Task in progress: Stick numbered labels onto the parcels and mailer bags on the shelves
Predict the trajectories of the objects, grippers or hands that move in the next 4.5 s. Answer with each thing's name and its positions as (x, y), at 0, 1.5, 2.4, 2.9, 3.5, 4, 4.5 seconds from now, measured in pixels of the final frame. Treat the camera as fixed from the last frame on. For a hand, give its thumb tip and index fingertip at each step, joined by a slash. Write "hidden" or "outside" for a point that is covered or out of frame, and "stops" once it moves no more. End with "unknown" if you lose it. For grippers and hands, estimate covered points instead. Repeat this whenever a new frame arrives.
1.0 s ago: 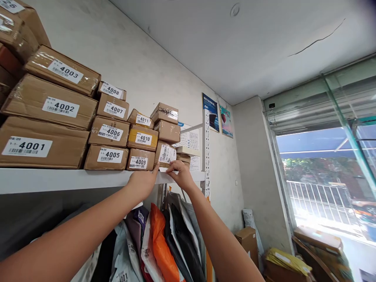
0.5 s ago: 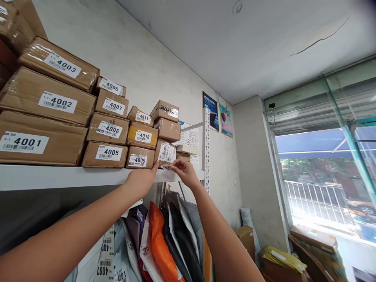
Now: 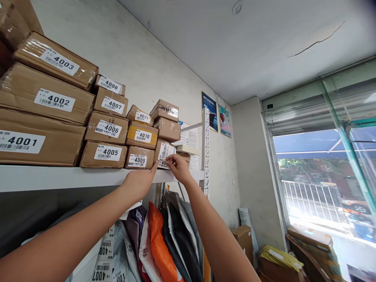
long strip of numbered labels: (106, 247) (101, 248) (117, 248) (114, 247) (113, 251) (107, 256) (104, 258)
left hand: (142, 181)/(156, 162) (143, 182)/(156, 162) (146, 182)/(162, 164) (148, 183)/(162, 166) (142, 188)/(160, 171) (136, 190)/(156, 173) (134, 191)/(154, 173)
right hand: (167, 162)/(166, 162) (170, 164)/(176, 158) (169, 163)/(175, 157) (167, 163)/(174, 161) (169, 169)/(167, 169) (165, 168)/(167, 167) (176, 167)/(173, 170)

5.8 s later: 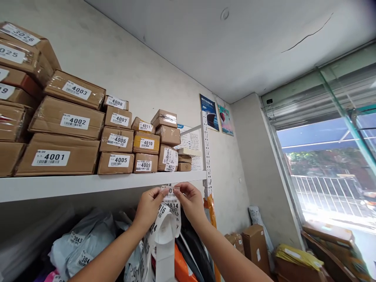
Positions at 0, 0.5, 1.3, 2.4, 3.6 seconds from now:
long strip of numbered labels: (166, 219) (162, 199) (142, 219) (161, 186) (144, 211)
white label 4013: (169, 190) (172, 138) (168, 137) stops
white label 4014: (171, 205) (164, 184) (145, 203) (168, 130) (167, 120)
white label 4015: (169, 215) (165, 199) (143, 224) (163, 173) (147, 194)
white label 4016: hidden hidden hidden (163, 188) (144, 216)
left hand: (169, 188)/(166, 199) (167, 180)/(161, 186) (144, 199)/(138, 209) (158, 176)/(153, 184) (140, 196)/(137, 207)
right hand: (174, 189)/(175, 188) (176, 138)/(174, 139) (172, 135)/(178, 131) (171, 130)/(171, 133) (173, 122)/(170, 117)

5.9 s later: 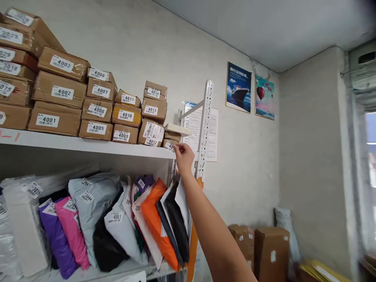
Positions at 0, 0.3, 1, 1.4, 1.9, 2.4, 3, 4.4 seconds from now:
long strip of numbered labels: hidden hidden (164, 201) (165, 160) (164, 161) (169, 165) (161, 158) (163, 141)
white label 4016: hidden hidden (165, 189) (173, 153) (173, 152) (177, 146) (183, 140) (175, 136)
white label 4017: hidden hidden (165, 203) (168, 161) (169, 159) (175, 156) (163, 160) (166, 142)
flat cream-white box: (177, 129) (177, 129) (177, 129) (177, 129) (177, 129) (177, 129) (177, 129) (182, 119)
right hand: (174, 146)/(174, 147) (173, 140)/(173, 142) (175, 142)/(174, 141) (176, 140)/(180, 139) (176, 140)/(183, 140) (178, 145)/(178, 145) (188, 137)/(187, 137) (172, 132)/(173, 129)

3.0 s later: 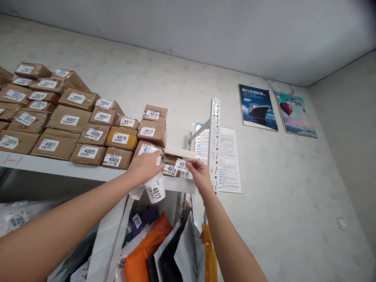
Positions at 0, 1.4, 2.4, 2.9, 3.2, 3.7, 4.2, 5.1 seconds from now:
long strip of numbered labels: (153, 190) (159, 167) (158, 168) (163, 172) (142, 191) (140, 193) (146, 182) (145, 226)
white label 4016: (183, 165) (177, 160) (173, 159) (176, 161) stops
white label 4017: (156, 192) (162, 168) (159, 171) (164, 174) (143, 192) (139, 196) (149, 185) (161, 201)
flat cream-white box: (180, 152) (182, 141) (181, 142) (182, 153) (181, 152) stops
left hand: (164, 163)/(162, 159) (168, 145)/(166, 136) (167, 147)/(165, 138) (168, 153)/(169, 146) (152, 164)/(155, 152) (153, 171)/(156, 154) (153, 155)/(150, 143) (149, 196)/(148, 192)
right hand: (188, 163)/(188, 162) (172, 156)/(175, 152) (165, 159)/(174, 155) (186, 159)/(188, 153) (190, 160)/(188, 153) (188, 159)/(185, 152) (188, 161)/(188, 148) (156, 200)/(157, 199)

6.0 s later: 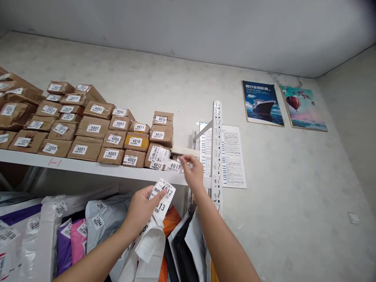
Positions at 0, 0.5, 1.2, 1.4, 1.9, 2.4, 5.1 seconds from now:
long strip of numbered labels: (159, 205) (167, 183) (143, 212) (141, 215) (153, 194) outside outside
white label 4017: (175, 166) (188, 149) stops
white label 4012: (165, 190) (174, 177) (169, 181) (168, 182) (164, 186) outside outside
left hand: (168, 190)/(163, 198) (166, 163)/(167, 166) (177, 153)/(176, 148) (176, 153)/(176, 148) (168, 174)/(158, 180) outside outside/(157, 279)
right hand: (183, 157)/(181, 159) (190, 146)/(190, 147) (185, 150)/(185, 144) (184, 155)/(183, 148) (189, 176)/(189, 161) outside (183, 280)/outside

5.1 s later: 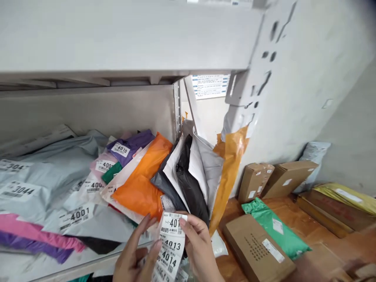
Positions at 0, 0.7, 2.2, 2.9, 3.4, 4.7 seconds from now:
long strip of numbered labels: (169, 252) outside (163, 224) (152, 199) (150, 206) (193, 194)
white label 4012: (173, 226) (139, 247) hidden hidden hidden (139, 191)
left hand: (158, 237)/(148, 216) (140, 248)/(140, 243) (154, 189)/(151, 198) (159, 172)/(155, 180) (159, 178)/(159, 174) outside
right hand: (181, 220)/(176, 219) (142, 252)/(146, 237) (172, 217)/(170, 208) (163, 184)/(163, 183) unknown

